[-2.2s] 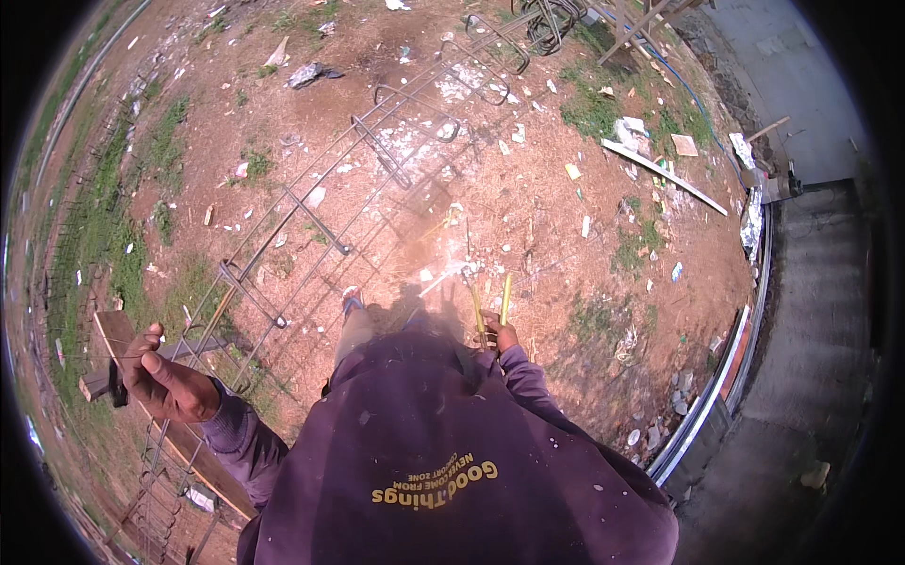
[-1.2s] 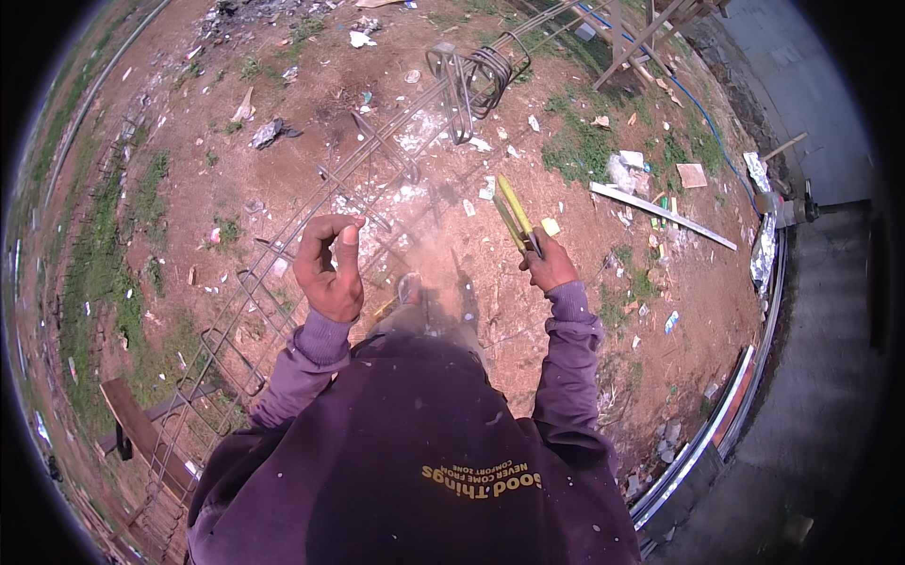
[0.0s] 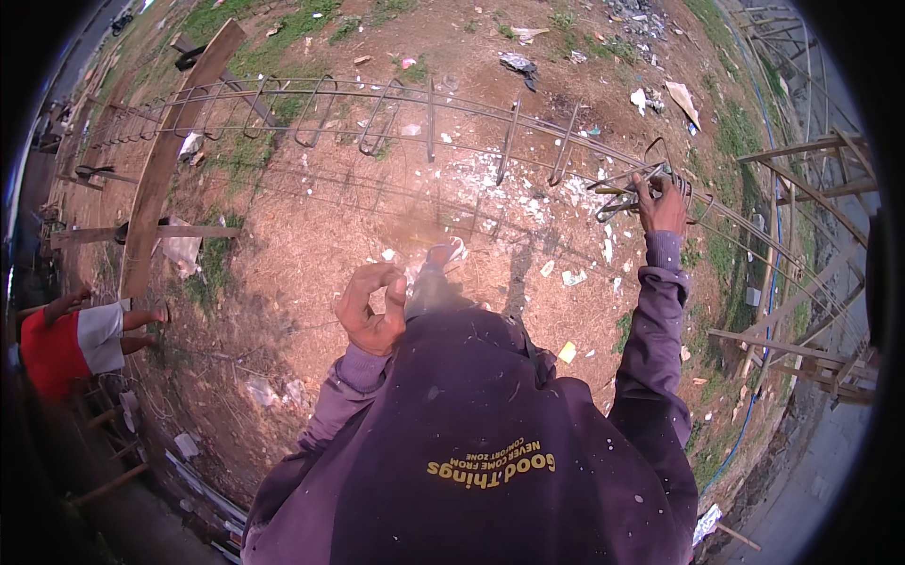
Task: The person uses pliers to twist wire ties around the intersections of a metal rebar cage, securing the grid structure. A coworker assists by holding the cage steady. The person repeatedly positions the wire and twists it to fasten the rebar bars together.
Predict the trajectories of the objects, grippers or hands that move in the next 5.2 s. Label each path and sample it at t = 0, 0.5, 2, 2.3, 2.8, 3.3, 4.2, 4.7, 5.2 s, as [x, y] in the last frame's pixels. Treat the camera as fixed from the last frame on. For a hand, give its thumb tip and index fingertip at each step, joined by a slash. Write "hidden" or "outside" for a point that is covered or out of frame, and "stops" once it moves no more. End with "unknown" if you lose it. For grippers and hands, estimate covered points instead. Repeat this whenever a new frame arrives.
thin tie wire: [400, 275] hidden [334, 179] [344, 173] [366, 174] [324, 204] [299, 147] [307, 202] [324, 199]
left hand: [401, 278]/[395, 277] [500, 340]/[505, 317] [326, 160]/[340, 171] [336, 146]/[351, 150] [347, 152]/[359, 151] [307, 192]/[312, 195] [295, 138]/[305, 133] [290, 151]/[285, 108] [310, 145]/[288, 108]
right hand: [628, 180]/[641, 185] [552, 159]/[536, 158] [341, 180]/[330, 204] [347, 175]/[349, 193] [370, 184]/[369, 184] [324, 215]/[321, 225] [294, 163]/[299, 163] [306, 203]/[310, 207] [317, 203]/[326, 208]

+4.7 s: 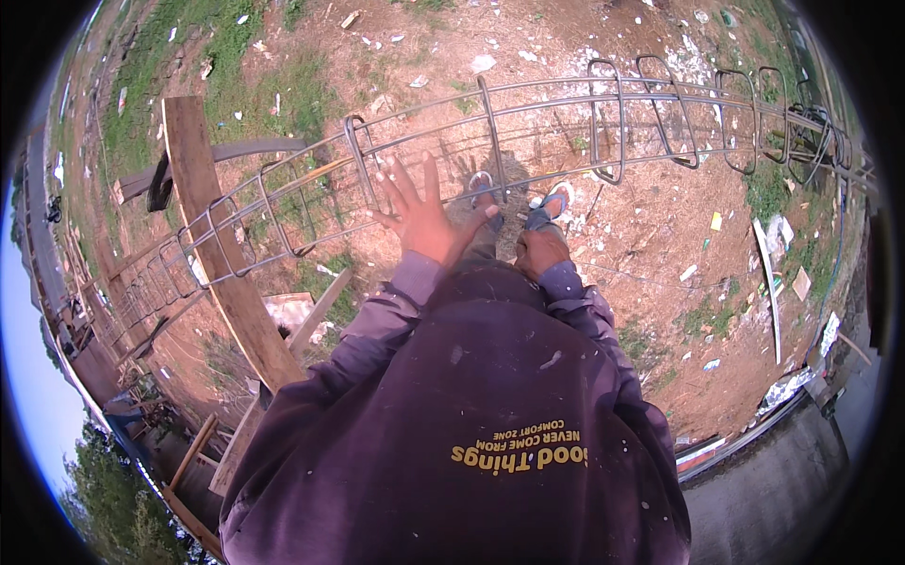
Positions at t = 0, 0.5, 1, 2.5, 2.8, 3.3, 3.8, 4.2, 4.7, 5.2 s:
thin tie wire: [518, 243] [548, 235] [569, 226] [510, 190] [508, 190] [503, 183] [513, 182] [522, 180] [521, 179] [519, 187]
rectangular rebar stirrup: [492, 138] [492, 138] [494, 138] [508, 132] [508, 132] [508, 132] [508, 132] [508, 132] [509, 125] [520, 127]
left hand: [493, 214]/[424, 154] [506, 187]/[418, 149] [508, 178]/[490, 169] [496, 195]/[498, 163] [492, 199]/[504, 165] [492, 173]/[496, 166] [510, 166]/[502, 165] [529, 172]/[514, 182] stops
right hand: [520, 246]/[523, 246] [546, 246]/[554, 242] [568, 226]/[578, 224] [518, 211]/[524, 211] [511, 212]/[518, 217] [502, 204]/[506, 200] [519, 203]/[510, 199] [522, 198]/[512, 205] [523, 187]/[516, 198] [528, 200]/[521, 196]

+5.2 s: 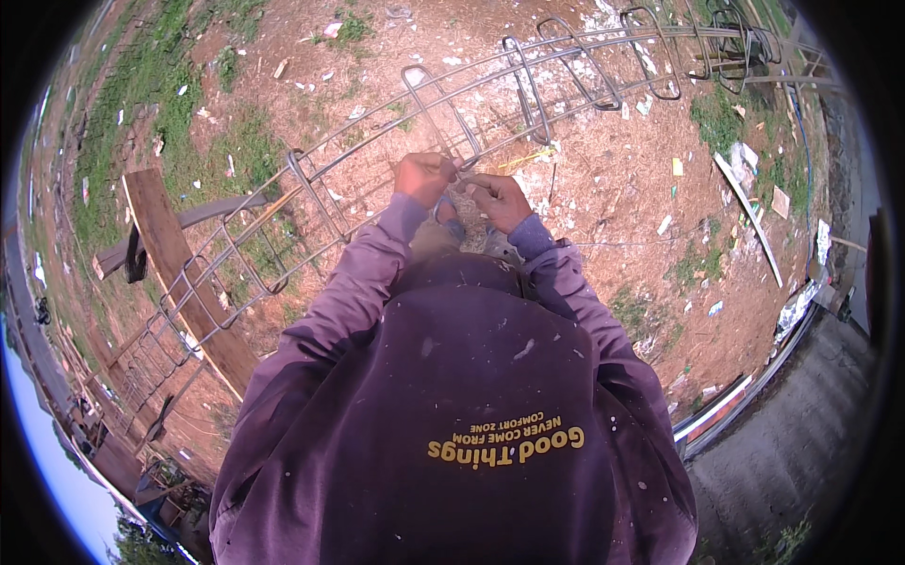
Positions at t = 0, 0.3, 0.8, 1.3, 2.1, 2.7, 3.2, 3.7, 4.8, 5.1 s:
yellow-handled pliers: [721, 71] [721, 71] [721, 71] [721, 71] [721, 71] [721, 71] [721, 71] [749, 65] [506, 190] [505, 198]
thin tie wire: [460, 175] [470, 162] [472, 159] [472, 170] [466, 185] [458, 178] [450, 171] [446, 176] [473, 174] [478, 174]
left hand: [461, 162]/[453, 176] [466, 166]/[458, 175] [469, 167]/[464, 164] [470, 165]/[462, 167] [468, 174]/[459, 175] [462, 168]/[448, 172] [452, 170]/[440, 181] [445, 173]/[435, 188] [472, 161]/[456, 179] [471, 165]/[461, 177]
right hand: [470, 184]/[464, 183] [480, 150]/[486, 145] [482, 149]/[492, 127] [496, 191]/[487, 168] [478, 222]/[471, 205] [476, 215]/[476, 214] [743, 76]/[756, 75] [765, 67]/[772, 65] [549, 216]/[512, 166] [530, 213]/[531, 198]

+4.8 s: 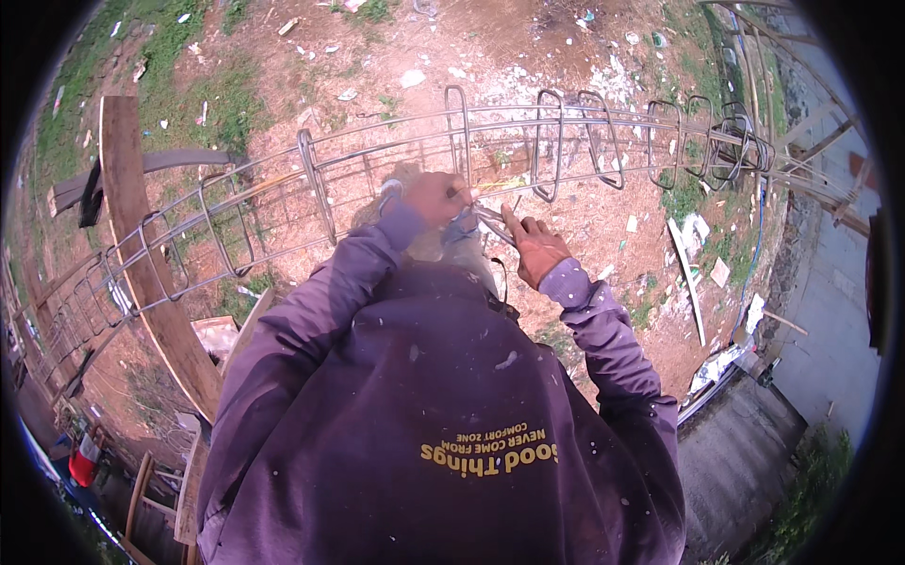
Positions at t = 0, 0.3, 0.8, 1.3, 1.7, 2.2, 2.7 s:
yellow-handled pliers: [502, 229] [496, 235] [510, 257] [520, 219] [503, 249] [510, 242] [499, 250]
right hand: [529, 258]/[508, 206] [511, 252]/[516, 237] [510, 288]/[522, 270] [551, 239]/[562, 230] [510, 293]/[525, 272] [531, 273]/[547, 251] [504, 288]/[518, 274]

